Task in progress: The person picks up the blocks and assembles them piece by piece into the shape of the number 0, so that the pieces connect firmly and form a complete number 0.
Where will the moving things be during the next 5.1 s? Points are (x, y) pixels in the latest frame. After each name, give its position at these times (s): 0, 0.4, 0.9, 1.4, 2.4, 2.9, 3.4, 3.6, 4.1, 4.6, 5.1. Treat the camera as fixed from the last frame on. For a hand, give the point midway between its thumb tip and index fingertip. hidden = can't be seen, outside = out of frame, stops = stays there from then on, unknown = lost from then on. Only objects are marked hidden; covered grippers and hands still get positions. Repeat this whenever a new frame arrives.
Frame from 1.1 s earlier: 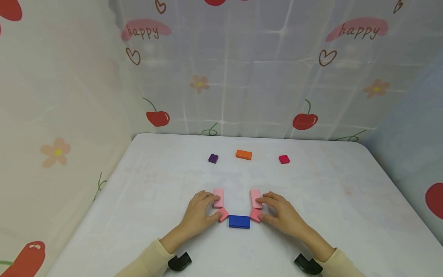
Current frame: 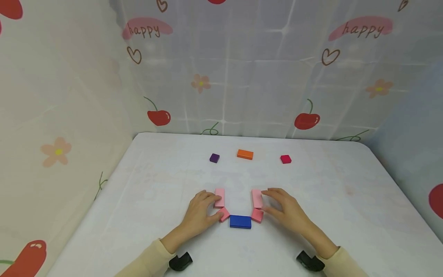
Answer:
small red block: (286, 159) (286, 159) (286, 159) (286, 159) (281, 163) (276, 168) (271, 172) (269, 174) (262, 179) (256, 182) (254, 184)
right hand: (265, 199) (295, 157) (295, 153) (291, 156) (287, 161) (281, 165) (276, 170) (273, 172) (267, 177) (261, 179) (258, 181)

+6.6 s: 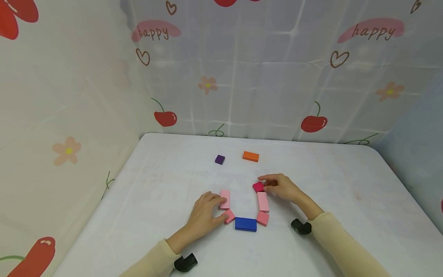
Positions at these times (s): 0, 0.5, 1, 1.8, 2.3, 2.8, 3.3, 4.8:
right hand: (263, 183) (269, 179) (264, 198) (263, 205) stops

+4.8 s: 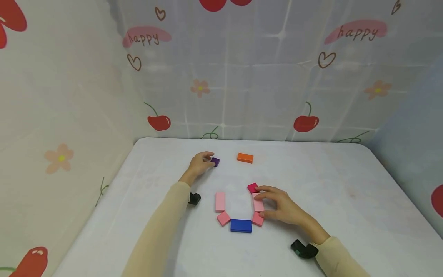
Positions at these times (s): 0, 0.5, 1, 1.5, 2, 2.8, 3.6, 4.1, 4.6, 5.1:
small purple block: (215, 162) (215, 162) (216, 164) (216, 168) (218, 173) (220, 182) (222, 187) stops
left hand: (216, 159) (215, 160) (216, 162) (217, 166) (219, 171) (222, 180) (223, 185) stops

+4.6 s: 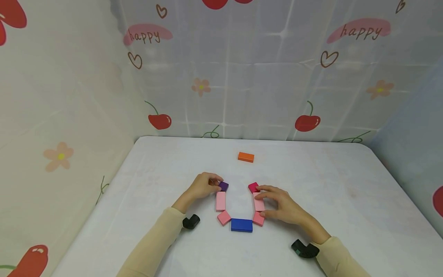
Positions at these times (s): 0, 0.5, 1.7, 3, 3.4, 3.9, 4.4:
left hand: (224, 185) (224, 185) (224, 195) (226, 207) stops

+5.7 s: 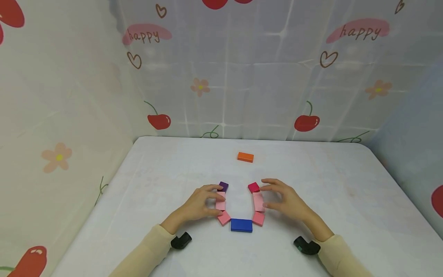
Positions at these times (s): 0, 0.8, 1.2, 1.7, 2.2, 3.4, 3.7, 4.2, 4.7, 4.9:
orange rectangular block: (246, 157) (246, 157) (246, 157) (245, 157) (245, 157) (242, 169) (240, 173) (239, 178) stops
right hand: (263, 196) (262, 149) (257, 151) (254, 154) (254, 156) (250, 167) (249, 170) (248, 175) stops

